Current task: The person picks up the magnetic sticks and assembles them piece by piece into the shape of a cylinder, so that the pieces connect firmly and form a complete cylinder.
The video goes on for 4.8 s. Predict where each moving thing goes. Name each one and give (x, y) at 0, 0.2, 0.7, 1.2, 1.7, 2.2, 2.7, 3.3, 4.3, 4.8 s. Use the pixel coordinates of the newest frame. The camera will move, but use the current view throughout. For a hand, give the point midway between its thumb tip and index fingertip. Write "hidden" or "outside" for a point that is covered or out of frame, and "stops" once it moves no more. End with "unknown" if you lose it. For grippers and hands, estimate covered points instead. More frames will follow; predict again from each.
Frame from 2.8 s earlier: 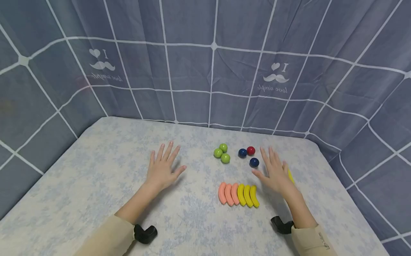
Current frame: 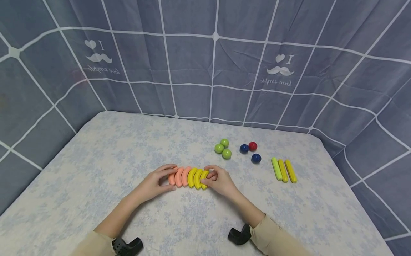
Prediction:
bunch of pink curved magnetic sticks: (179, 177) (171, 176) (160, 175) (161, 175) (160, 170) stops
yellow curved magnetic stick: (204, 179) (196, 178) (186, 178) (186, 177) (186, 177) (187, 176) (188, 175) (194, 175) (211, 183) (212, 191)
yellow curved magnetic stick: (197, 178) (190, 178) (179, 177) stops
yellow curved magnetic stick: (191, 178) (184, 177) (173, 176) stops
dark blue magnetic ball: (256, 159) (256, 159) (256, 159) (256, 159) (256, 158) (255, 158) (254, 159) (251, 161) (224, 177) (220, 176)
left hand: (175, 180) (167, 179) (157, 178) (159, 175) (184, 174) (189, 173) (190, 174) (196, 175) (213, 180) (214, 180)
right hand: (200, 175) (193, 175) (182, 174) (188, 168) (241, 153) (253, 157) (251, 159) (248, 160) (222, 176) (221, 176)

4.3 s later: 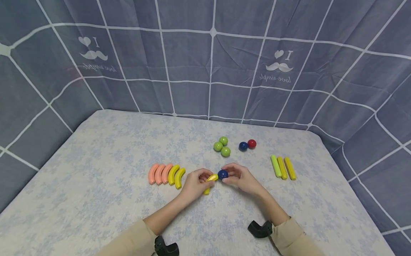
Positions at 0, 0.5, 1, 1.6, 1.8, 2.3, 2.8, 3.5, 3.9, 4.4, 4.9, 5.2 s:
yellow curved magnetic stick: (210, 181) (211, 189) (219, 194) (225, 183) (227, 180) stops
yellow curved magnetic stick: (179, 178) (179, 178) (179, 178) (179, 178) (179, 178) (179, 178) (179, 175) (184, 176) (192, 173) (201, 167) (204, 169) (205, 169)
dark blue magnetic ball: (223, 175) (219, 175) (212, 177) (211, 178) (212, 180) (213, 182) stops
left hand: (212, 179) (212, 178) (213, 176) (211, 178) (213, 180) (211, 179) (181, 173) (185, 175) (190, 173) (201, 163) stops
right hand: (221, 174) (220, 174) (218, 178) (223, 186) (225, 180) stops

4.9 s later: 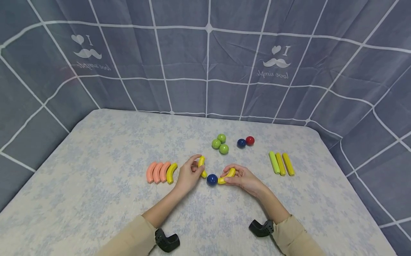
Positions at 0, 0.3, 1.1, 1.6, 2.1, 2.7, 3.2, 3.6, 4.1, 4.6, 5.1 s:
yellow curved magnetic stick: (228, 177) (227, 177) (227, 178) (228, 179) (228, 179) (228, 179) (228, 179) (229, 181) (226, 187) (226, 193) (226, 193)
red magnetic ball: (250, 141) (250, 141) (250, 141) (250, 141) (250, 140) (250, 149) (236, 166) (235, 169) (235, 174) (237, 181) (237, 181)
left hand: (201, 161) (202, 162) (221, 184) (221, 183) (221, 184) (221, 184) (221, 184) (220, 178) (206, 165) stops
right hand: (221, 176) (221, 176) (222, 174) (240, 146) (248, 139) (248, 148) (234, 165) (234, 167) (233, 174) (242, 143) (240, 142)

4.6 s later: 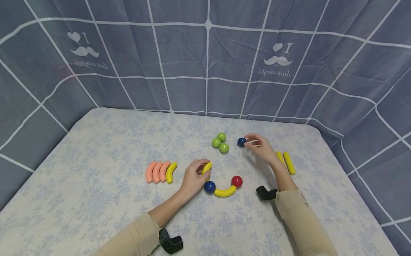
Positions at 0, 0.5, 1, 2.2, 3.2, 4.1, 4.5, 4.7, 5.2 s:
yellow curved magnetic stick: (225, 193) (225, 193) (225, 193) (226, 195) (231, 176) (227, 169) (223, 165) stops
yellow curved magnetic stick: (205, 171) (206, 173) (206, 173) (206, 175) (212, 192) (220, 194) (223, 190) stops
dark blue magnetic ball: (210, 187) (210, 187) (210, 187) (210, 191) (227, 189) (232, 183) (232, 176) stops
dark blue magnetic ball: (241, 142) (242, 143) (229, 151) (214, 165) (200, 179) (204, 187) stops
red magnetic ball: (237, 181) (237, 181) (237, 181) (237, 183) (222, 164) (213, 163) (209, 163) stops
left hand: (208, 167) (207, 167) (207, 167) (209, 167) (204, 183) (210, 190) (210, 191) (204, 183) (172, 169)
right hand: (242, 142) (240, 141) (227, 149) (229, 173) (222, 163) (223, 173) (224, 170) stops

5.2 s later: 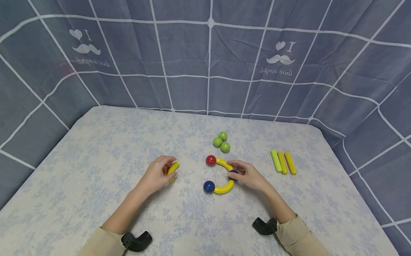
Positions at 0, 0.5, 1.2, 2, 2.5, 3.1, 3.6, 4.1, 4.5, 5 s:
yellow curved magnetic stick: (173, 170) (180, 173) (196, 170) (202, 172) (203, 171) (205, 178) stops
yellow straight magnetic stick: (291, 163) (291, 163) (291, 163) (291, 163) (291, 163) (290, 162) (290, 162) (280, 149) (247, 168) (243, 171)
left hand: (174, 168) (181, 173) (196, 168) (202, 167) (203, 168) (204, 174) stops

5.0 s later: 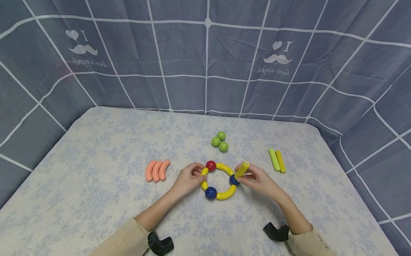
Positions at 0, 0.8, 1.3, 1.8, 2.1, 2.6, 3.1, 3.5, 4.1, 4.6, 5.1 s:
yellow curved magnetic stick: (225, 168) (218, 168) (215, 170) (216, 169) (216, 169) (216, 169) (216, 169) (216, 169) (216, 169) (216, 169) (210, 184)
yellow curved magnetic stick: (227, 195) (240, 180) (238, 177) (238, 175) (238, 175) (238, 175) (238, 175) (238, 175) (238, 175) (237, 173) (230, 169)
yellow curved magnetic stick: (204, 178) (219, 196) (226, 197) (226, 197) (226, 197) (226, 197) (226, 197) (226, 197) (226, 197) (226, 197) (236, 196)
dark blue magnetic ball: (234, 180) (230, 167) (226, 166) (226, 166) (226, 166) (226, 166) (226, 166) (226, 166) (226, 166) (226, 165) (216, 168)
dark blue magnetic ball: (211, 193) (236, 194) (240, 190) (241, 190) (241, 190) (241, 190) (241, 190) (241, 190) (241, 190) (240, 190) (241, 180)
red magnetic ball: (211, 166) (209, 180) (211, 185) (212, 187) (212, 187) (212, 187) (212, 187) (212, 187) (212, 187) (211, 186) (219, 196)
yellow straight magnetic stick: (241, 171) (236, 157) (230, 155) (230, 155) (230, 155) (230, 155) (230, 155) (230, 155) (230, 155) (230, 154) (219, 157)
yellow straight magnetic stick: (281, 161) (281, 161) (281, 161) (281, 161) (281, 161) (282, 163) (275, 151) (248, 176) (249, 181) (249, 181) (250, 171)
left hand: (204, 173) (211, 179) (213, 186) (211, 177) (210, 178) (210, 179) (211, 179) (211, 179) (211, 179) (218, 167) (215, 167)
right hand: (235, 176) (229, 165) (224, 163) (274, 148) (279, 155) (280, 159) (273, 147) (246, 175) (241, 187) (238, 191) (238, 180)

